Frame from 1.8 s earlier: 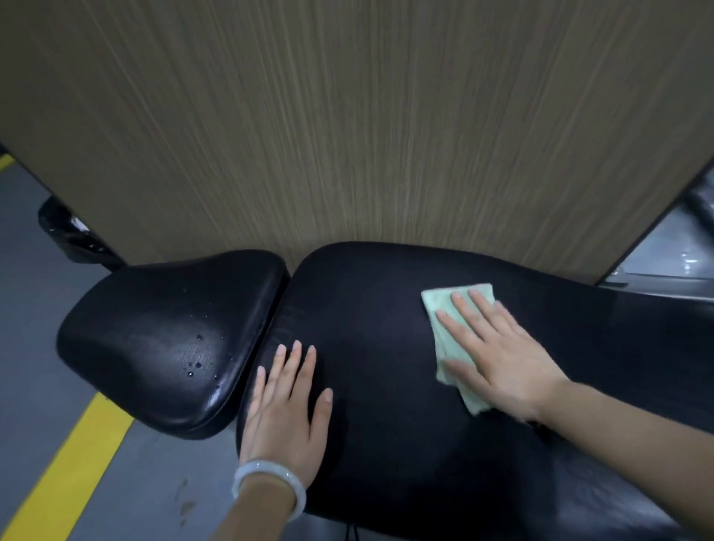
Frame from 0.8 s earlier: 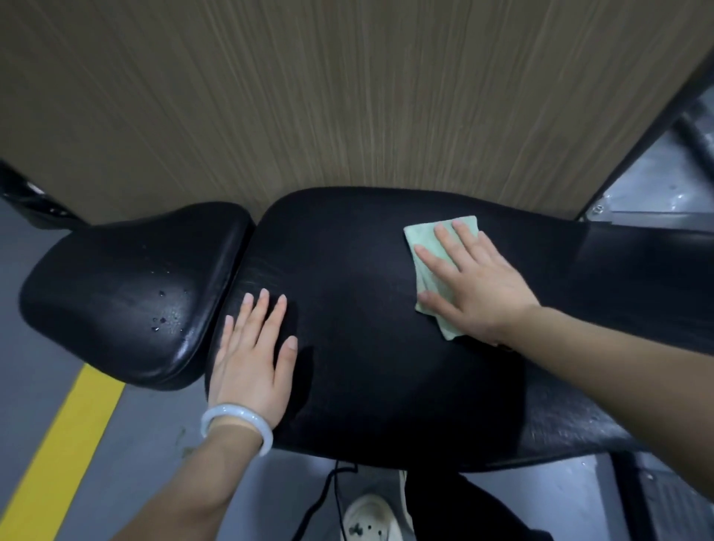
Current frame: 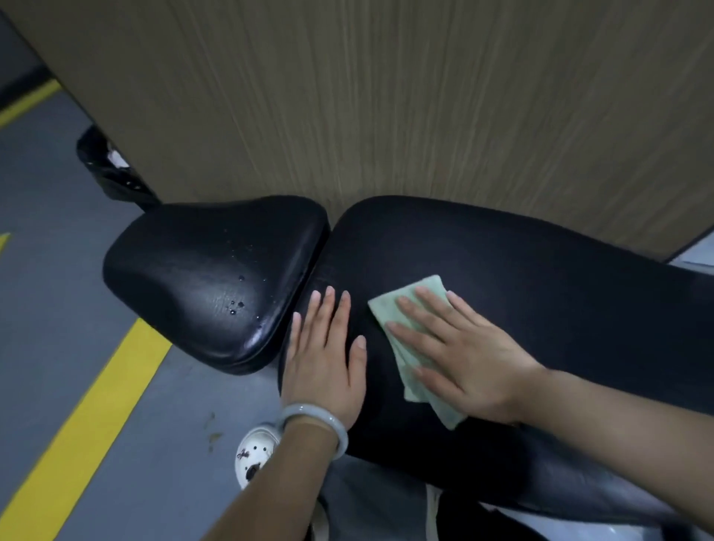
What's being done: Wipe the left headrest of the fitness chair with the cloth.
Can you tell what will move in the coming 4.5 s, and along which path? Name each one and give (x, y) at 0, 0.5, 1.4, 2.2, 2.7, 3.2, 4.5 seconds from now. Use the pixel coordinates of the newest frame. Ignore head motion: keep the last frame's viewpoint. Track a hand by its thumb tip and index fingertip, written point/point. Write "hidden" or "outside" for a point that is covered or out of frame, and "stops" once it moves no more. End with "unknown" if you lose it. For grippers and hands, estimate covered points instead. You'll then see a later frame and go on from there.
light green cloth: (424, 344) (401, 332) (353, 280) (295, 261) (275, 257) (274, 241) (261, 267)
left hand: (354, 332)/(342, 291) (346, 336)/(333, 296) (340, 333)/(324, 291) (185, 283)/(157, 256) (191, 283)/(174, 251) (199, 287)/(192, 264) (195, 289)/(191, 263)
right hand: (412, 356)/(390, 319) (368, 324)/(360, 295) (326, 272)/(310, 242) (265, 247)/(255, 223) (238, 252)/(236, 224) (237, 231)/(232, 209) (224, 266)/(220, 249)

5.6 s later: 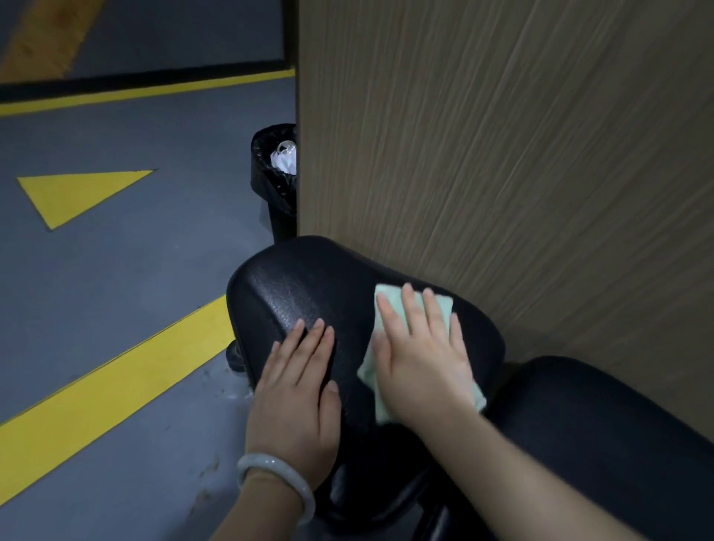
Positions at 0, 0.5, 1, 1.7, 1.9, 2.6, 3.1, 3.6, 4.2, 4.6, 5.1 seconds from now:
light green cloth: (415, 351) (438, 330) (469, 336) (438, 336) (427, 377) (395, 356) (400, 405) (394, 411) (408, 354) (364, 285) (368, 302)
right hand: (381, 328)/(382, 296) (410, 303)/(417, 271) (449, 309)/(439, 279) (407, 329)/(392, 285) (400, 376)/(373, 332) (363, 340)/(345, 299) (365, 393)/(353, 351) (358, 394)/(347, 348) (382, 348)/(354, 307) (334, 272)/(318, 245) (339, 291)/(317, 262)

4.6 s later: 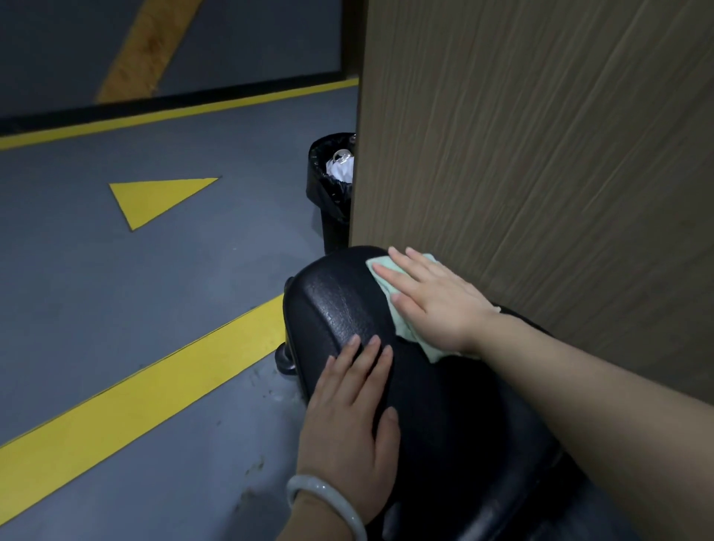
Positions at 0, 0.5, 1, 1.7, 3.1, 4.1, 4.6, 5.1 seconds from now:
light green cloth: (422, 303) (427, 323) (466, 367) (460, 363) (473, 406) (466, 363) (438, 348) (450, 403)
right hand: (392, 288)/(375, 259) (398, 310)/(373, 277) (441, 359)/(407, 321) (434, 357)/(403, 318) (432, 379)/(415, 336) (431, 335)/(428, 297) (403, 322)/(398, 285) (410, 378)/(397, 333)

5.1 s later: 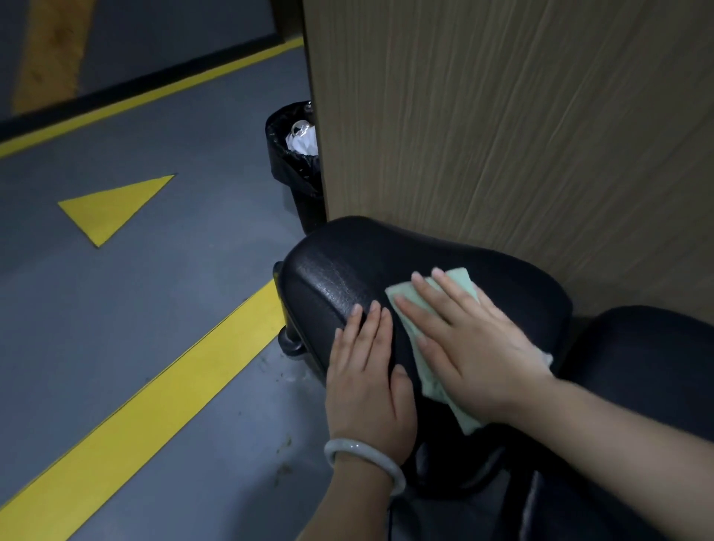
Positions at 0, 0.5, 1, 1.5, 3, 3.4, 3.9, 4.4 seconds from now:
light green cloth: (455, 346) (463, 355) (427, 309) (439, 280) (391, 357) (353, 257) (360, 300) (371, 348)
left hand: (393, 363)/(385, 310) (393, 363)/(386, 311) (395, 364)/(382, 308) (394, 364)/(382, 307) (432, 336)/(385, 294) (382, 237)/(347, 200) (397, 277)/(362, 231) (411, 338)/(368, 285)
right hand: (415, 331)/(395, 294) (431, 345)/(406, 308) (394, 301)/(379, 271) (406, 264)/(391, 233) (472, 274)/(458, 240) (469, 277)/(455, 236) (467, 276)/(456, 237) (462, 278)/(457, 238)

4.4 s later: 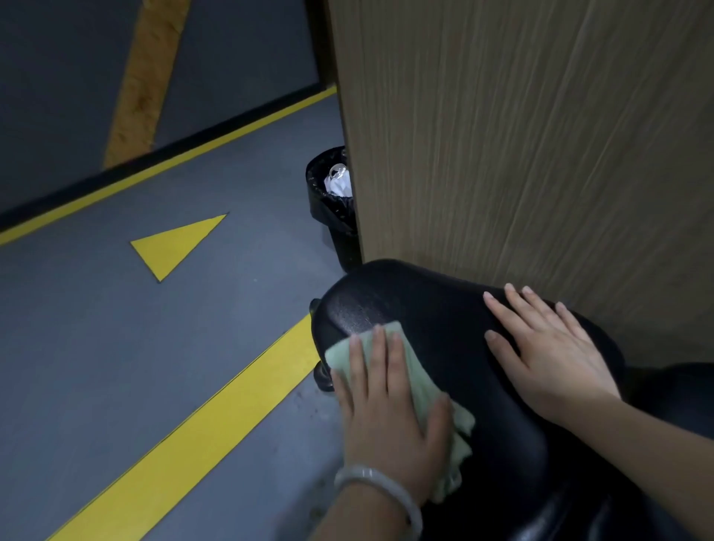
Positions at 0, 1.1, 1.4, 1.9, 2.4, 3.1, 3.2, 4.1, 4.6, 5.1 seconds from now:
light green cloth: (399, 399) (384, 340) (401, 379) (372, 322) (425, 399) (446, 408) (457, 402) (537, 348) (536, 371) (487, 359)
left hand: (440, 391)/(397, 333) (424, 323)/(379, 281) (450, 367)/(387, 315) (411, 305)/(363, 271) (478, 386)/(423, 321) (400, 347)/(384, 307) (399, 370)/(386, 323) (433, 387)/(386, 325) (434, 383)/(391, 330) (420, 380)/(396, 343)
right hand: (494, 328)/(488, 285) (489, 329)/(487, 286) (489, 328)/(486, 286) (491, 327)/(487, 287) (490, 329)/(487, 287) (440, 365)/(415, 328) (431, 374)/(405, 326) (513, 309)/(526, 278) (507, 334)/(510, 289) (459, 358)/(433, 315)

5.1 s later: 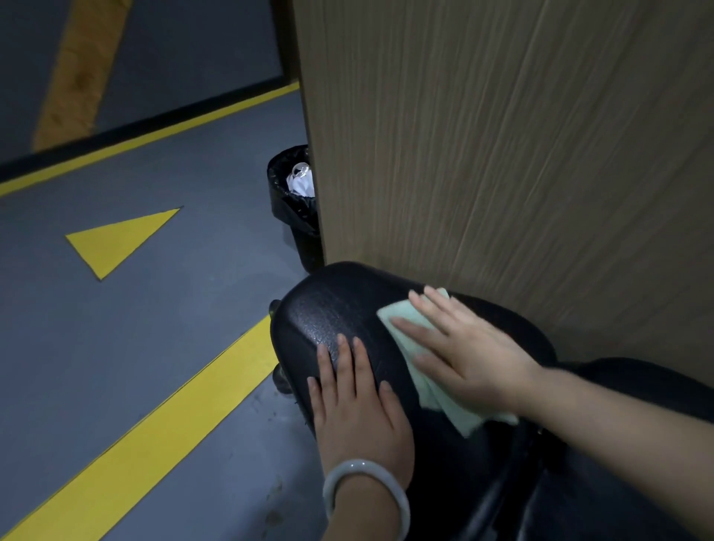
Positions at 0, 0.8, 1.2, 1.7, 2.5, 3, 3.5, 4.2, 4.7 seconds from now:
light green cloth: (441, 359) (384, 339) (398, 374) (375, 327) (343, 315) (342, 357) (362, 403) (321, 321) (333, 380)
left hand: (379, 381)/(356, 345) (368, 369)/(343, 334) (386, 384)/(362, 334) (408, 307)/(381, 258) (372, 289)/(335, 255) (369, 334)/(311, 295) (386, 368)/(337, 353) (336, 297)/(298, 269) (349, 362)/(291, 327)
right hand: (415, 359)/(392, 317) (369, 332)/(340, 302) (448, 345)/(439, 305) (438, 351)/(429, 304) (440, 355)/(425, 303) (434, 354)/(425, 304) (432, 350)/(430, 301) (377, 370)/(383, 331) (381, 369)/(383, 328)

